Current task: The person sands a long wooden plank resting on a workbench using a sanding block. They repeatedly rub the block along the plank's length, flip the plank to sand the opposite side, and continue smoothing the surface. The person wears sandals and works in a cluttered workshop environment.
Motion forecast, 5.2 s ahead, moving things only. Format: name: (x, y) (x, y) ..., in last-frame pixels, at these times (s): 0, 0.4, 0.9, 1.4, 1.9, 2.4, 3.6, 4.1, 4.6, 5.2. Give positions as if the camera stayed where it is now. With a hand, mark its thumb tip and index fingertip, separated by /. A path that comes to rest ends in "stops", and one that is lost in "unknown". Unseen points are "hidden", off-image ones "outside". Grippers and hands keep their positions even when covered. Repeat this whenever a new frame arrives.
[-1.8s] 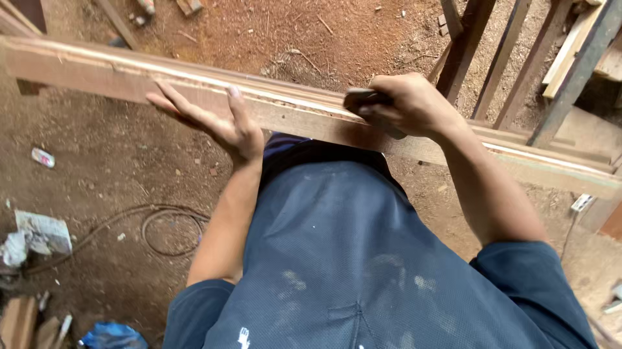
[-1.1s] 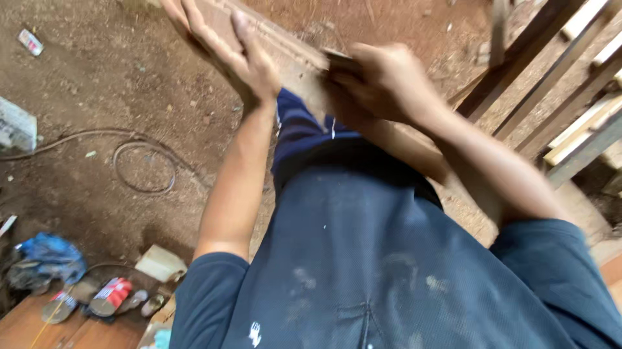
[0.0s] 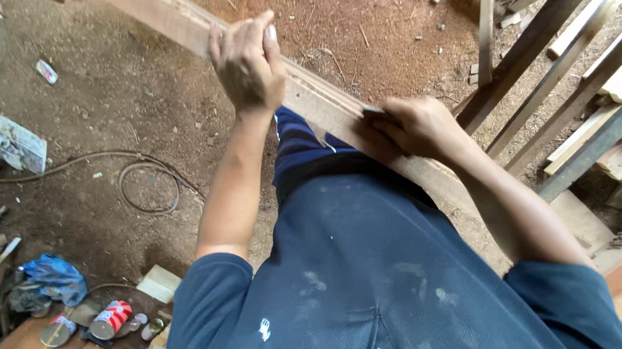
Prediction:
long wooden plank: (316, 102) (309, 105) (300, 104) (309, 104) (271, 84) (255, 64) (248, 59) (237, 63) (226, 80) (182, 45)
folded sandpaper block: (379, 116) (314, 81) (283, 58) (285, 56) (303, 78) (315, 81) (226, 7) (217, 15) (180, 26) (294, 7)
left hand: (267, 28)/(269, 13) (254, 28)/(242, 1) (249, 19)/outside (245, 23)/outside outside outside outside outside (138, 34)/(139, 18) (167, 35)/outside
right hand: (369, 120)/(382, 119) (317, 92)/(333, 88) (289, 65)/(297, 61) (295, 70)/(309, 64) (301, 84)/(321, 83) (303, 82)/(321, 82) (235, 18)/(243, 13) (216, 18)/(232, 22) (178, 29)/(195, 26) (280, 11)/(304, 21)

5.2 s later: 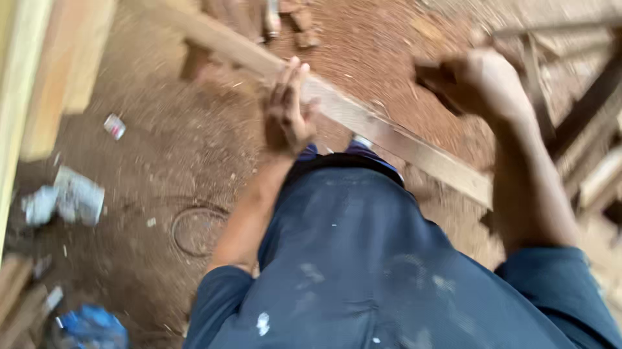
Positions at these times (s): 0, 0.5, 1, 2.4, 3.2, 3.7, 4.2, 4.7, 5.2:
long wooden plank: (335, 107) (413, 137) (416, 185) (436, 214) (426, 209) (405, 192) (392, 187) (387, 183) (374, 180)
folded sandpaper block: (432, 78) (368, 146) (408, 171) (507, 278) (491, 242) (421, 190) (430, 205) (414, 199) (381, 178)
left hand: (325, 100)/(308, 68) (364, 124)/(374, 91) (365, 176)/(395, 154) (398, 214)/(440, 193) (396, 220)/(428, 189) (397, 219)/(400, 162) (394, 215)/(392, 158) (385, 166)/(372, 129) (381, 146)/(363, 129)
right hand: (422, 81)/(436, 88) (384, 159)/(386, 137) (412, 188)/(421, 177) (515, 269)/(508, 265) (497, 251)/(497, 246) (424, 197)/(429, 194) (426, 208)/(434, 209) (411, 205)/(419, 202) (390, 187)/(400, 186)

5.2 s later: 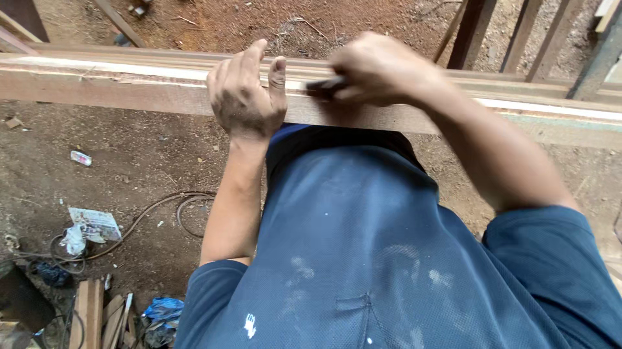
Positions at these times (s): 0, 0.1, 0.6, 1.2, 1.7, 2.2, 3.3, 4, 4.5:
long wooden plank: (306, 105) (305, 105) (307, 107) (323, 102) (344, 112) (343, 105) (339, 100) (343, 100) (358, 97)
folded sandpaper block: (325, 89) (372, 92) (317, 92) (317, 92) (313, 98) (424, 100) (448, 91) (491, 98) (408, 84)
left hand: (278, 64)/(261, 44) (277, 65)/(260, 44) (275, 63)/(264, 46) (278, 60)/(272, 47) (280, 55)/(263, 41) (305, 57)/(301, 63) (277, 52)/(277, 64) (277, 53)/(271, 59) (285, 38)/(277, 44)
right hand: (342, 94)/(353, 84) (381, 97)/(394, 90) (333, 94)/(341, 84) (335, 94)/(354, 88) (340, 96)/(346, 83) (425, 101)/(438, 97) (454, 101)/(460, 93) (486, 109)/(498, 106) (422, 92)/(435, 86)

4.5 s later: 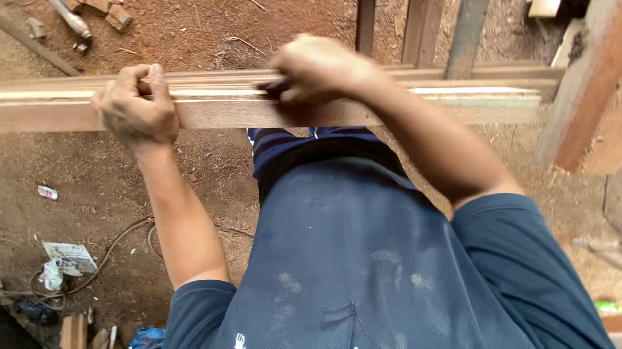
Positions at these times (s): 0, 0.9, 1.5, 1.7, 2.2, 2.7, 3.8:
long wooden plank: (248, 107) (257, 105) (301, 103) (299, 101) (335, 99) (363, 126) (377, 129)
folded sandpaper block: (275, 88) (515, 75) (537, 85) (619, 103) (595, 74) (532, 81) (528, 142)
left hand: (150, 66)/(151, 72) (136, 76)/(138, 77) (382, 122)/(404, 71) (380, 129)/(407, 76) (420, 133)/(460, 70) (482, 137)/(499, 97) (471, 143)/(501, 97)
right hand: (289, 93)/(302, 86) (493, 92)/(490, 70) (564, 76)/(549, 73) outside/(614, 88) (584, 83)/(590, 62) (524, 93)/(542, 68) (523, 143)/(528, 132)

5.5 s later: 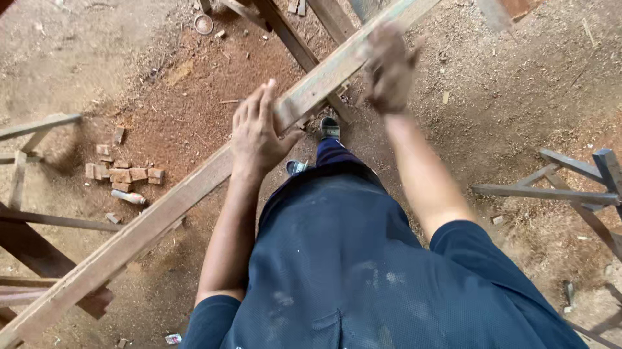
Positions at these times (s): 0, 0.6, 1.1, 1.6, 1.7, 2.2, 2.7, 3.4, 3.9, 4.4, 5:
long wooden plank: (233, 157) (224, 156) (227, 157) (220, 162) (222, 156) (219, 143) (239, 135) (256, 137) (252, 160) (263, 159) (252, 163)
folded sandpaper block: (381, 53) (403, 23) (364, 35) (292, 125) (360, 61) (278, 126) (349, 82) (417, 32) (400, 95) (341, 118) (350, 120)
left hand: (301, 137)/(266, 82) (259, 153)/(222, 133) (250, 154)/(217, 133) (241, 153)/(220, 137) (247, 153)/(219, 133) (248, 142)/(217, 132) (248, 150)/(224, 137) (250, 160)/(225, 143) (258, 159)/(240, 153) (263, 168)/(260, 150) (264, 164)/(262, 148)
right hand: (366, 54)/(362, 40) (383, 34)/(375, 33) (350, 30)/(349, 30) (298, 114)/(282, 108) (348, 64)/(340, 52) (278, 121)/(265, 108) (340, 87)/(327, 92) (413, 27)/(400, 31) (400, 95)/(390, 96) (338, 87)/(335, 95) (344, 89)/(336, 96)

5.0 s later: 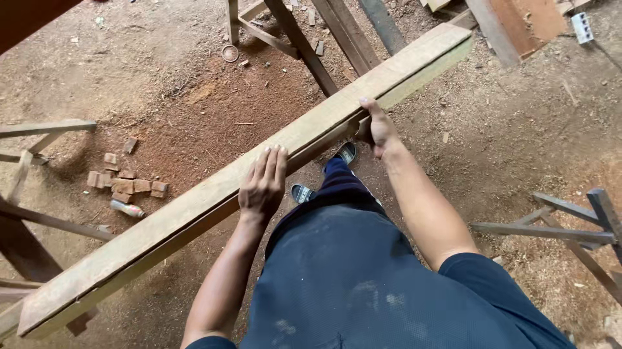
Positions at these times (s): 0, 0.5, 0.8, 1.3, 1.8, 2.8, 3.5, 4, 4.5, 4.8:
long wooden plank: (267, 163) (275, 170) (280, 162) (283, 170) (270, 173) (260, 164) (268, 153) (283, 140) (296, 141) (296, 144)
folded sandpaper block: (363, 130) (365, 143) (363, 143) (358, 153) (359, 140) (360, 127) (369, 125) (466, 67) (363, 111) (434, 62)
left hand: (279, 165)/(279, 149) (275, 196)/(262, 153) (280, 199)/(259, 155) (227, 235)/(203, 198) (212, 211)/(202, 203) (212, 196)/(209, 195) (292, 159)/(272, 126) (293, 152)/(275, 128) (302, 161)/(276, 136) (302, 162)/(277, 141)
right hand: (361, 100)/(352, 108) (369, 119)/(359, 120) (367, 118)/(355, 122) (362, 128)/(356, 146) (372, 120)/(361, 147) (368, 83)/(358, 104) (376, 89)/(368, 115) (461, 70)/(460, 74) (359, 123)/(358, 111) (409, 75)/(402, 70)

